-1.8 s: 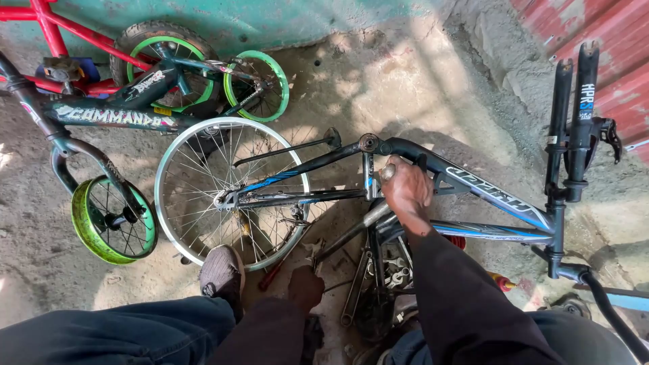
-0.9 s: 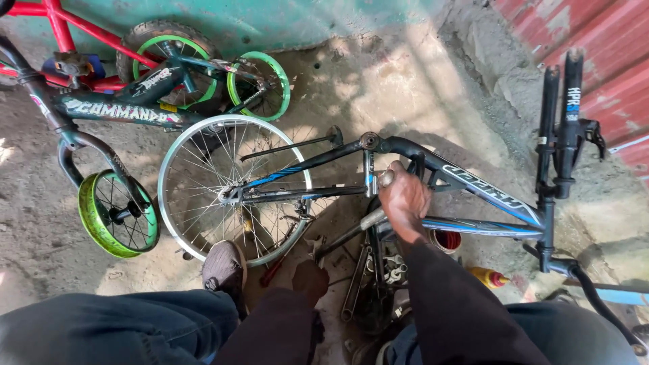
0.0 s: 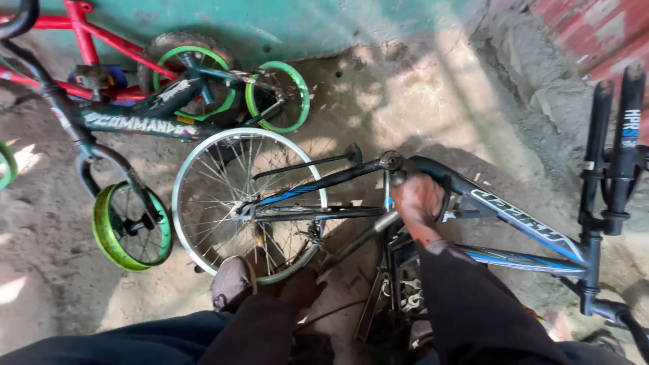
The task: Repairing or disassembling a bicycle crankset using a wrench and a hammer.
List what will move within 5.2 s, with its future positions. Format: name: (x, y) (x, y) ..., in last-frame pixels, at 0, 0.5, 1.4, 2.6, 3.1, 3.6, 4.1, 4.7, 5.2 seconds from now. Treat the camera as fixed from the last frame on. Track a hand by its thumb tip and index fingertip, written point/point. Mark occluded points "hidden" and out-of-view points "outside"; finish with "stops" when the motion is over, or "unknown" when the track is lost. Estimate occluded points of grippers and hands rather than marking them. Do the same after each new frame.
cream-colored crank arm: hidden hidden (324, 251) (326, 265) (344, 255) (345, 241) (355, 248) (389, 303) (401, 260)
T-handle metal socket wrench: (366, 236) (367, 233) (340, 345) (428, 359) (363, 295) (360, 289) outside stops
thin metal rod tool: hidden hidden hidden hidden hidden hidden (407, 257) (444, 256) hidden
left hand: (324, 285)/(314, 282) (325, 283)/(314, 278) (333, 272)/(330, 277) (333, 280)/(334, 285) (341, 284)/(342, 286) (337, 268)/(336, 270) (338, 266)/(348, 268) (382, 287)/(404, 303) (376, 260)/(387, 276)
right hand: (394, 182)/(410, 189) (390, 180)/(407, 176) (353, 283)/(368, 291) (405, 299)/(409, 305) (367, 292)/(380, 307) (362, 301)/(361, 305) (399, 275)/(391, 270) (425, 253)/(424, 233) (448, 250)/(442, 259)

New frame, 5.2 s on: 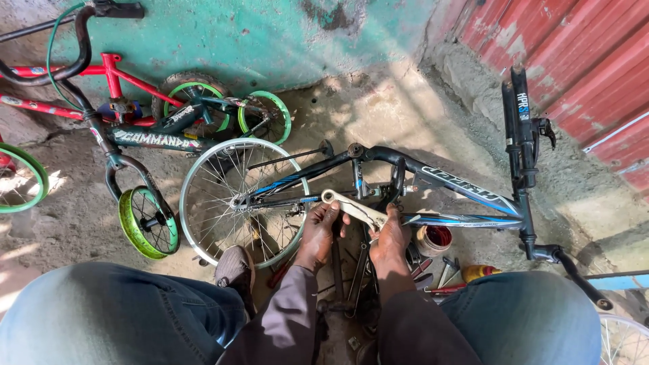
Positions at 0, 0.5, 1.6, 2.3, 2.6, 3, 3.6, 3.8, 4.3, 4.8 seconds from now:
cream-colored crank arm: (357, 210) (358, 209) (331, 225) (337, 217) (344, 199) (339, 208) (334, 215) (338, 218) (352, 219) (349, 222)
thin metal rod tool: hidden hidden (388, 202) (378, 190) (373, 189) (370, 188) (356, 187) (367, 193) (378, 183) (408, 181)
left hand: (334, 201)/(344, 213) (325, 195)/(345, 202) (296, 195)/(326, 201) (341, 193)/(335, 190) (356, 193)/(344, 193) (347, 192)/(337, 194) (343, 192)/(336, 194) (332, 184)/(340, 193) (341, 185)/(349, 188) (340, 179)/(353, 182)
right hand: (393, 203)/(393, 216) (397, 207)/(397, 213) (380, 190)/(363, 215) (376, 200)/(369, 190) (375, 199)/(368, 193) (374, 194)/(367, 192) (357, 195)/(355, 191) (373, 189)/(377, 186) (400, 182)/(388, 179) (422, 181)/(402, 170)

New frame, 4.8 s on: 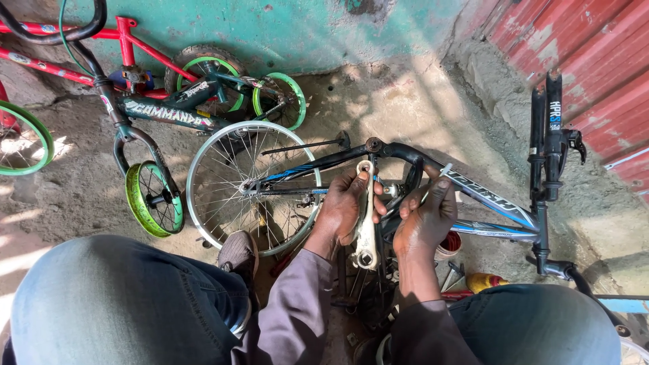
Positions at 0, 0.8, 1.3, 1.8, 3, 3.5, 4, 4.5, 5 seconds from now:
cream-colored crank arm: (366, 215) (358, 182) (358, 181) (361, 181) (341, 191) (343, 176) (352, 178) (374, 174) (372, 185)
thin metal rod tool: (434, 179) (371, 179) (371, 179) (372, 180) hidden hidden hidden hidden hidden
left hand: (362, 171)/(375, 175) (358, 173)/(358, 169) (361, 177)/(364, 172) (368, 181)/(362, 176) (324, 166)/(333, 165) (336, 170)/(346, 190) (355, 184)/(355, 183) (373, 198)/(375, 194) (370, 200)/(367, 189)
right hand: (448, 181)/(429, 167) (380, 185)/(377, 174) (381, 186)/(376, 178) (378, 189)/(374, 182) (363, 197)/(356, 204) (356, 201)/(356, 202) (373, 201)/(362, 203) (387, 192)/(378, 197) (389, 191)/(372, 203)

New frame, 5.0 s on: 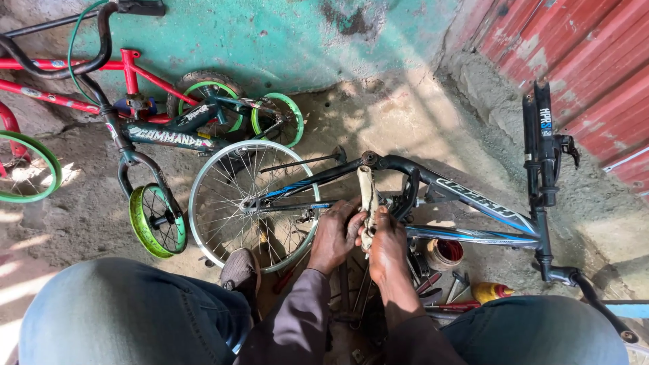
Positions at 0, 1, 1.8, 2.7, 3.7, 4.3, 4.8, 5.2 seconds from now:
cream-colored crank arm: (368, 201) (363, 223) (367, 226) (362, 204) (352, 202) (346, 197) (344, 189) (344, 187)
thin metal rod tool: hidden (412, 191) (412, 192) (406, 200) (397, 197) (365, 206) (363, 227) (368, 228)
left hand: (366, 216)/(363, 205) (349, 202)/(367, 211) (372, 226)/(373, 212) (365, 216)/(361, 191) (345, 203)/(353, 189) (338, 195)/(347, 180) (337, 189)/(341, 171) (336, 186)/(345, 171)
right hand: (385, 205)/(369, 218) (394, 195)/(391, 200) (399, 190)/(394, 199) (414, 194)/(406, 190) (410, 194)/(392, 190) (379, 207)/(373, 205) (377, 228)/(372, 233) (382, 231)/(377, 233)

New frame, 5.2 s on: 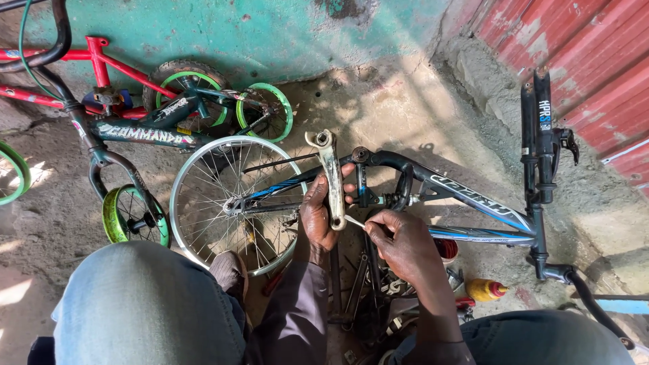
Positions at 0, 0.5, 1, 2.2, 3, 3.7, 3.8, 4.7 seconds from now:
cream-colored crank arm: (332, 179) (338, 179) (336, 171) (317, 156) (323, 160) (334, 171) (333, 170) (334, 160)
thin metal rod tool: (357, 223) (366, 221) (359, 207) (338, 196) (329, 208) (336, 212) (337, 217) (344, 215)
left hand: (322, 178)/(333, 162) (329, 171)/(349, 156) (329, 168)/(347, 149) (308, 152)/(328, 139) (311, 158)/(341, 151) (320, 162)/(357, 155) (321, 164)/(357, 153) (326, 162)/(349, 156)
right hand: (372, 226)/(366, 228) (378, 229)/(373, 227) (371, 218)/(370, 213) (345, 208)/(345, 203) (336, 221)/(336, 214) (341, 226)/(344, 220) (333, 226)/(337, 220) (342, 225)/(343, 214)

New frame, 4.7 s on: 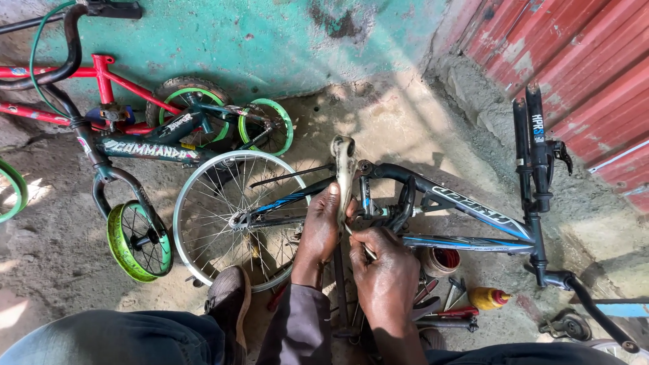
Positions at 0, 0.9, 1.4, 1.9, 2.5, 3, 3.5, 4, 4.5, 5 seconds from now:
cream-colored crank arm: (344, 182) (354, 188) (345, 190) (366, 216) (370, 216) (382, 218) (379, 205) (372, 217) (369, 218) (376, 222)
thin metal rod tool: (357, 239) (352, 232) (357, 237) (400, 209) (394, 217) (395, 230) (385, 221) (391, 212) (386, 219) (391, 225)
left hand: (336, 186)/(358, 177) (340, 181)/(374, 176) (336, 186)/(362, 183) (369, 209)/(378, 209) (379, 222)/(383, 219) (391, 237)/(394, 225) (385, 223)/(379, 213) (385, 233)/(387, 214) (385, 230)/(385, 219) (398, 235)/(388, 231)
right hand: (355, 249)/(356, 238) (356, 243)/(357, 241) (364, 243)/(363, 235) (400, 230)/(396, 218) (405, 231)/(402, 226) (406, 235)/(406, 235) (386, 249)/(395, 232) (397, 229)/(396, 222) (397, 231)/(397, 232) (402, 235)/(396, 233)

